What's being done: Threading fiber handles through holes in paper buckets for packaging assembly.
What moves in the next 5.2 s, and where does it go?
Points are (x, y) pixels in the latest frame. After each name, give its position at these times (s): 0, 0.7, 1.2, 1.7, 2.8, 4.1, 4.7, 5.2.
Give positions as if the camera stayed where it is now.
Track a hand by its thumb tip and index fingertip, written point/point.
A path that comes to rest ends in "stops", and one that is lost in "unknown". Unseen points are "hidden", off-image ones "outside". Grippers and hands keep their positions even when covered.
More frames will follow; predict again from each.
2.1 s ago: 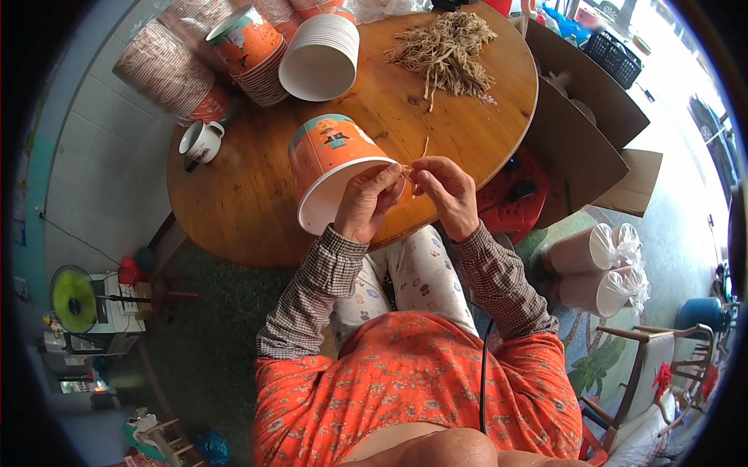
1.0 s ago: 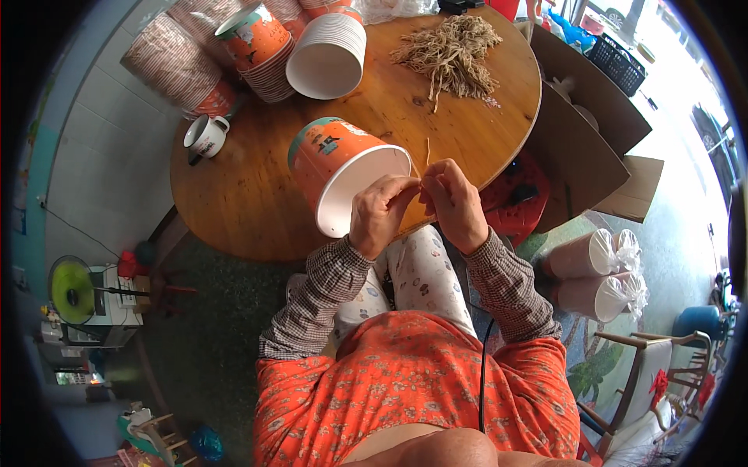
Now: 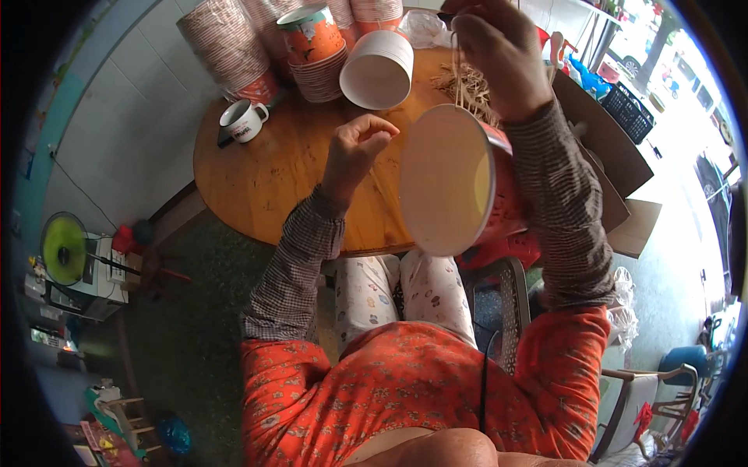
orange printed paper bucket: (460, 181) (383, 188) (408, 180) (401, 176) (402, 369) (390, 327) (381, 319) (381, 334)
tan fiber string handle: (457, 76) (421, 122) (454, 137) (476, 176) (479, 415) (418, 322) (382, 307) (398, 353)
left hand: (391, 134)/(396, 131) (411, 117)/(411, 107) (447, 128)/(450, 123) (473, 166)/(473, 165) (418, 367)/(428, 356) (414, 348)/(411, 341) (374, 324)/(380, 310) (379, 354)/(383, 353)
right hand: (455, 25)/(443, 15) (416, 96)/(407, 88) (459, 112)/(459, 101) (494, 155)/(496, 149) (528, 429)/(527, 440) (429, 283)/(427, 275) (398, 326)/(394, 321) (429, 354)/(426, 349)

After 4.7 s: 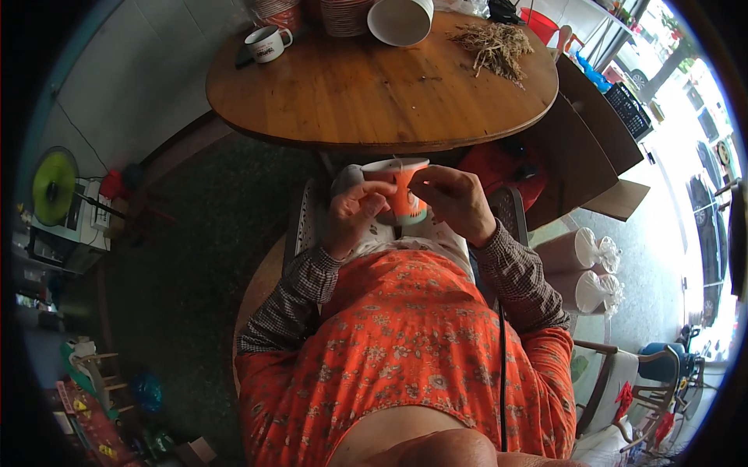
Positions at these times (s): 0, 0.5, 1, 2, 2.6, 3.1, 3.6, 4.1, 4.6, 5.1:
orange printed paper bucket: (397, 190) (399, 197) (403, 194) (398, 185) (406, 189) (415, 212) (422, 192) (414, 186) (418, 195) (410, 237)
tan fiber string handle: (400, 177) (415, 221) (417, 230) (430, 217) (434, 245) (440, 228) (449, 229) (439, 229) (442, 224) (444, 220)
left hand: (386, 202)/(393, 191) (393, 225)/(395, 231) (418, 257)/(411, 249) (409, 250)/(407, 241) (405, 225)/(405, 208) (385, 191)/(387, 171) (400, 212)/(414, 198) (399, 231)/(420, 222) (413, 229)/(428, 211) (428, 211)/(433, 206)
right hand: (418, 188)/(413, 185) (449, 217)/(446, 211) (426, 265)/(422, 247) (432, 254)/(434, 242) (462, 305)/(459, 302) (444, 199)/(442, 200) (462, 220)/(463, 215) (451, 247)/(451, 238) (449, 240)/(450, 234) (454, 232)/(455, 230)

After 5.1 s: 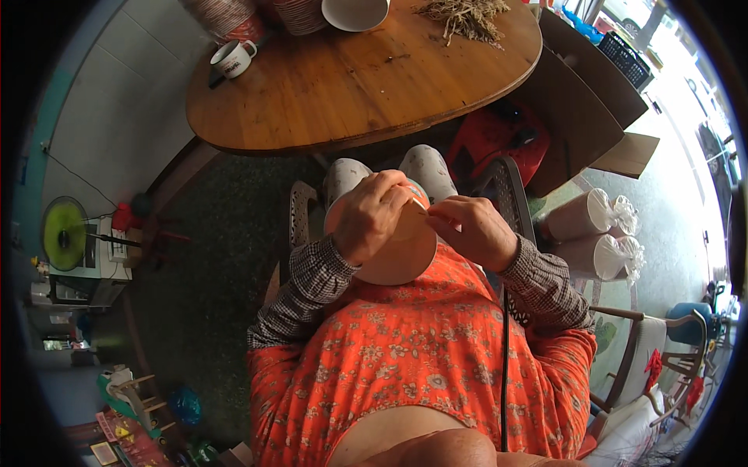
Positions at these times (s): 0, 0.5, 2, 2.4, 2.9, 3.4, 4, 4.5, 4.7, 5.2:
orange printed paper bucket: (386, 233) (385, 225) (388, 196) (387, 196) (394, 196) (393, 197) (388, 198) (406, 191) (392, 194) (406, 195)
left hand: (403, 202)/(405, 197) (426, 211)/(425, 200) (414, 217)/(412, 215) (412, 207)/(410, 209) (419, 199)/(424, 197) (414, 196)/(424, 197) (417, 198)/(418, 185) (412, 199)/(418, 186) (414, 196)/(416, 180) (406, 197)/(404, 187)
right hand: (432, 221)/(435, 218) (437, 206)/(439, 203) (435, 219)/(422, 204) (434, 216)/(423, 212) (436, 211)/(429, 212) (435, 208)/(423, 201) (432, 207)/(424, 187) (426, 208)/(424, 198) (419, 207)/(426, 195) (422, 203)/(424, 202)

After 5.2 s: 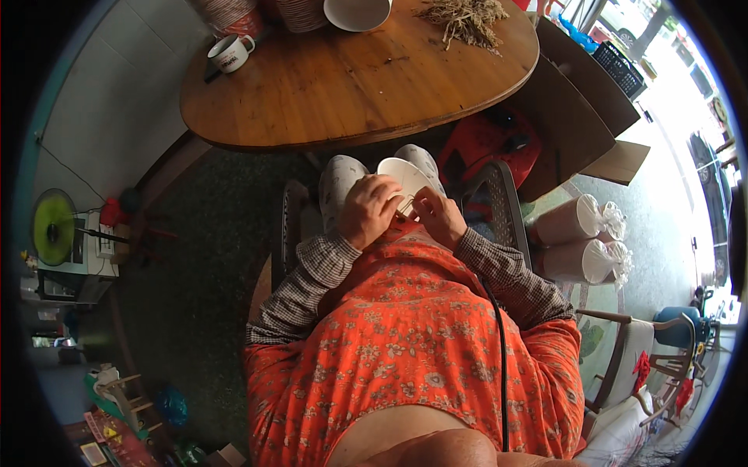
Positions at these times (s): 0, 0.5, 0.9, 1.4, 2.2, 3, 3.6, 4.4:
tan fiber string handle: (406, 204) (409, 203) (407, 199) (398, 200) (390, 199) (388, 207) (399, 190) (405, 187)
left hand: (401, 197)/(400, 188) (396, 213)/(398, 212) (392, 202)/(391, 204) (386, 197)/(384, 195) (380, 205)/(377, 205) (390, 218)/(390, 213) (380, 213)/(377, 212) (383, 213)/(381, 211)
right hand: (416, 204)/(418, 203) (418, 198)/(419, 199) (426, 200)/(427, 198) (414, 198)/(413, 198) (394, 216)/(388, 207) (394, 216)/(391, 212) stops

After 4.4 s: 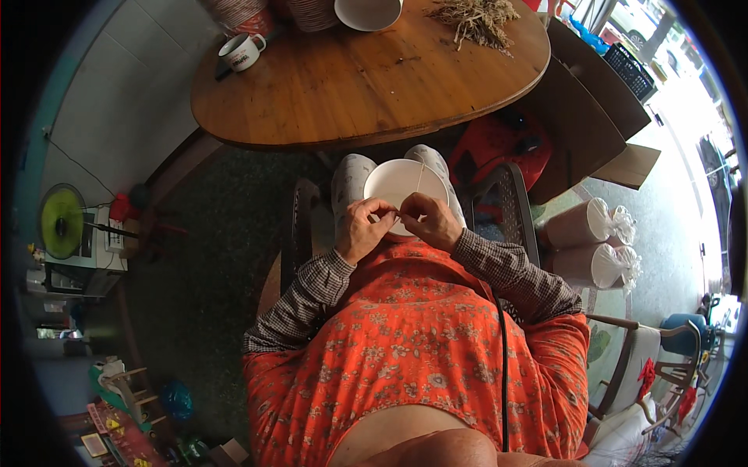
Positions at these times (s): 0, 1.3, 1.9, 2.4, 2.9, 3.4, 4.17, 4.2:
orange printed paper bucket: (406, 200) (399, 197) (396, 199) (404, 196) (440, 207) (456, 213) (467, 183) (464, 179)
tan fiber string handle: (416, 188) (402, 188) (398, 189) (405, 189) (431, 195) (486, 171) (447, 154) (445, 150)
left hand: (394, 214)/(392, 211) (394, 221)/(393, 216) (399, 226)/(394, 223) (398, 212)/(398, 208) (426, 205)/(429, 211) (436, 220)/(435, 210) (421, 211)/(414, 207) (418, 210)/(410, 207)
right hand: (405, 220)/(404, 214) (407, 214)/(408, 208) (416, 201)/(420, 197) (423, 195)/(420, 188) (441, 189)/(444, 183) (440, 210)/(442, 198) (484, 95)/(484, 86) (480, 93)/(480, 84)

